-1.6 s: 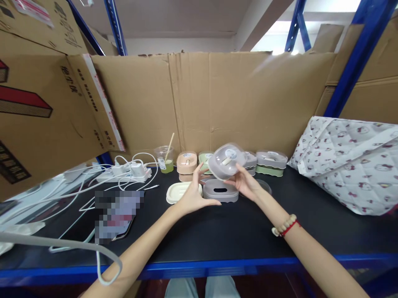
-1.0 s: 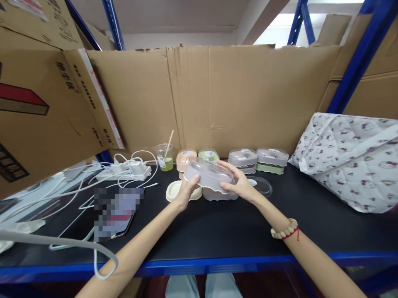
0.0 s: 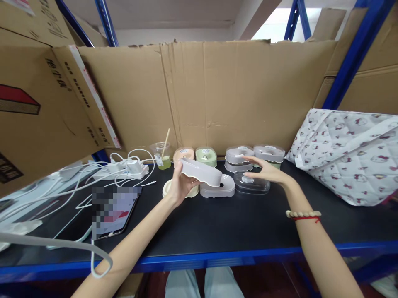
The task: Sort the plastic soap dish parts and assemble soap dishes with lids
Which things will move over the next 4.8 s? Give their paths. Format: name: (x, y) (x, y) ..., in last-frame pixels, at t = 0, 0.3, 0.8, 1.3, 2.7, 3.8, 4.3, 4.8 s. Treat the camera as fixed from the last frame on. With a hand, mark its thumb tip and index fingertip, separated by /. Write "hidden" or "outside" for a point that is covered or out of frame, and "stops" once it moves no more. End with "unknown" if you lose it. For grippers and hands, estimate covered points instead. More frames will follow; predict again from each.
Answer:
lilac soap dish body: (201, 172) (206, 177) (218, 167) (218, 178) (217, 176) stops
cream soap dish base: hidden hidden (173, 162) (175, 170) (181, 183) (174, 191) stops
clear plastic lid: (239, 153) (239, 153) (239, 153) (239, 153) (239, 153) (234, 153) (223, 139) (200, 163)
lilac soap dish body: (238, 160) (238, 160) (238, 160) (238, 160) (238, 160) (233, 159) (220, 144) (191, 165)
left hand: (183, 159)/(193, 164) (196, 169)/(199, 167) (151, 157)/(171, 157) (162, 166)/(164, 157) (188, 194)/(184, 174) (186, 166)/(187, 170) (174, 152)/(183, 164) (197, 169)/(199, 162)
right hand: (243, 176)/(238, 158) (213, 195)/(206, 172) (224, 182)/(222, 165) (228, 192)/(219, 181) (226, 189)/(220, 183) (235, 165)/(228, 149) (223, 153)/(229, 134) (192, 185)/(206, 152)

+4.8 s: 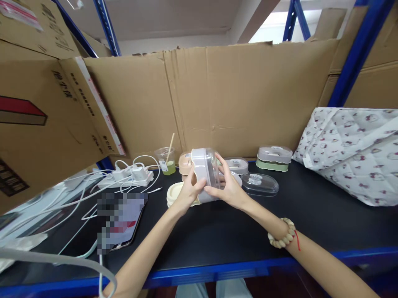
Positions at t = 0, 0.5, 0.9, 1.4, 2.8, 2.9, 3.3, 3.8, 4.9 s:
clear plastic lid: (212, 168) (257, 171) (258, 181) stops
lilac soap dish body: (201, 171) (183, 167) (187, 167) (204, 174) (225, 177) (225, 177) (225, 177) (219, 179) (222, 177)
cream soap dish base: hidden (178, 183) (181, 181) (197, 177) (189, 178) (189, 176) (190, 178) (189, 188) (189, 188)
left hand: (207, 174)/(207, 166) (169, 161)/(188, 161) (177, 163)/(187, 159) (208, 181)/(201, 161) (183, 167)/(187, 155) (170, 159)/(184, 154) (174, 158)/(171, 153) (175, 176)/(169, 183) (188, 169)/(188, 170)
right hand: (203, 191)/(213, 156) (257, 186)/(247, 157) (254, 190)/(244, 168) (209, 200)/(205, 167) (208, 196)/(202, 189) (210, 192)/(203, 187) (213, 188)/(204, 190) (209, 190)/(206, 183) (249, 165)/(248, 163)

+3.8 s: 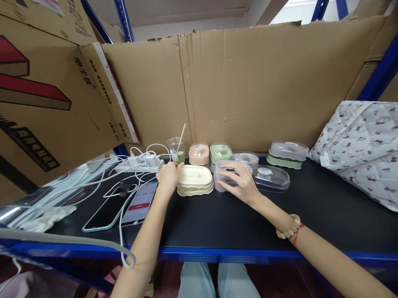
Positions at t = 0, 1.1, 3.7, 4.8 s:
lilac soap dish body: (231, 170) (240, 169) stops
clear plastic lid: (245, 157) (245, 157) (268, 171) (279, 168)
lilac soap dish body: (248, 163) (248, 163) (199, 152) (233, 149)
cream soap dish base: hidden hidden (197, 152) (185, 150)
left hand: (186, 165)/(181, 171) (200, 158)/(200, 160) (183, 143)/(198, 142) (181, 145)/(187, 145)
right hand: (220, 180)/(217, 174) (260, 159)/(260, 157) (260, 176)/(251, 158) (235, 165)/(225, 138)

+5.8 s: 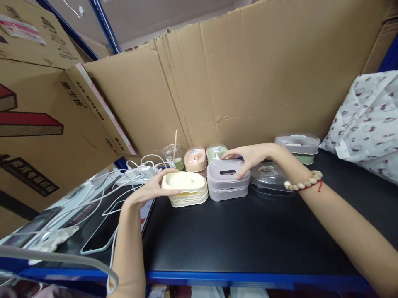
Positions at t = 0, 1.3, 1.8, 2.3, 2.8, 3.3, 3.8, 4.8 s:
cream soap dish base: (183, 181) (193, 184) stops
clear plastic lid: (297, 140) (294, 141) (273, 94) (175, 159) (260, 142) (278, 171) (272, 179) (276, 171)
lilac soap dish body: (298, 147) (293, 149) (271, 107) (173, 174) (169, 166) (173, 164) (192, 170) (175, 164)
cream soap dish base: hidden hidden hidden (188, 170) (175, 165) (177, 165) (196, 170) (178, 163)
left hand: (180, 191)/(179, 172) (191, 168)/(190, 167) (214, 186)/(204, 171) (207, 188)/(206, 176) (181, 167)/(178, 159) (189, 165)/(183, 156) (213, 191)/(209, 174) (193, 165)/(189, 163)
right hand: (235, 182)/(220, 158) (282, 151)/(292, 133) (265, 116)/(279, 88) (182, 187)/(179, 141) (258, 159)/(260, 132) (274, 179)/(265, 163) (208, 202)/(188, 145) (270, 168)/(260, 155)

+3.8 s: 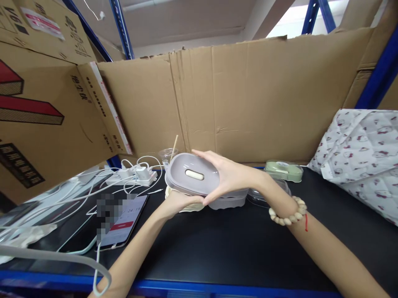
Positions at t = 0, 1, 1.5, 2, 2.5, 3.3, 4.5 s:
clear plastic lid: (264, 191) (267, 185) (266, 175) (269, 189) stops
lilac soap dish body: (193, 175) (177, 167) (178, 168) (177, 168) (191, 177) hidden (227, 176)
cream soap dish base: (194, 175) (178, 168) (178, 168) (177, 170) (192, 178) (181, 175) (183, 179)
left hand: (208, 198)/(205, 181) (192, 170)/(187, 168) (192, 171)/(188, 169) (191, 172)/(186, 171) (190, 196)/(196, 183) (169, 172)/(184, 169) (172, 174)/(170, 167)
right hand: (203, 208)/(190, 151) (262, 181)/(254, 168) (267, 181)/(256, 164) (257, 181)/(253, 160) (202, 207)/(190, 156) unknown

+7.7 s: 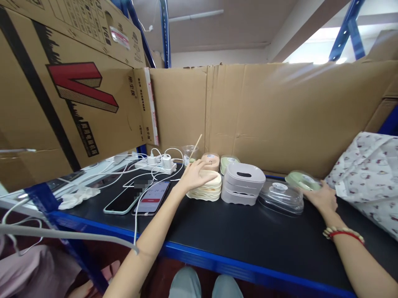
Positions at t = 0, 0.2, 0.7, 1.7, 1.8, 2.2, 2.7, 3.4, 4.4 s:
clear plastic lid: (303, 180) (341, 167) (240, 188) (283, 181) (283, 183) (282, 188) (281, 187) (281, 186) (276, 184)
green soap dish body with base: (302, 184) (336, 170) (226, 189) (213, 166) (212, 166) (209, 164) (211, 164) (212, 163) (209, 161)
left hand: (214, 176)/(211, 165) (219, 172)/(217, 167) (237, 210)/(238, 186) (200, 153)/(216, 156) (197, 153)/(215, 155) (199, 153)/(214, 155) (202, 153)/(216, 157) (204, 154)/(216, 157) (208, 174)/(216, 155)
right hand: (292, 182)/(317, 180) (312, 166)/(356, 174) (238, 210)/(246, 172) (282, 185)/(281, 172) (280, 188)/(279, 174) (277, 191)/(275, 179) (275, 189)/(282, 183) (277, 194)/(275, 179) (210, 183)/(207, 142)

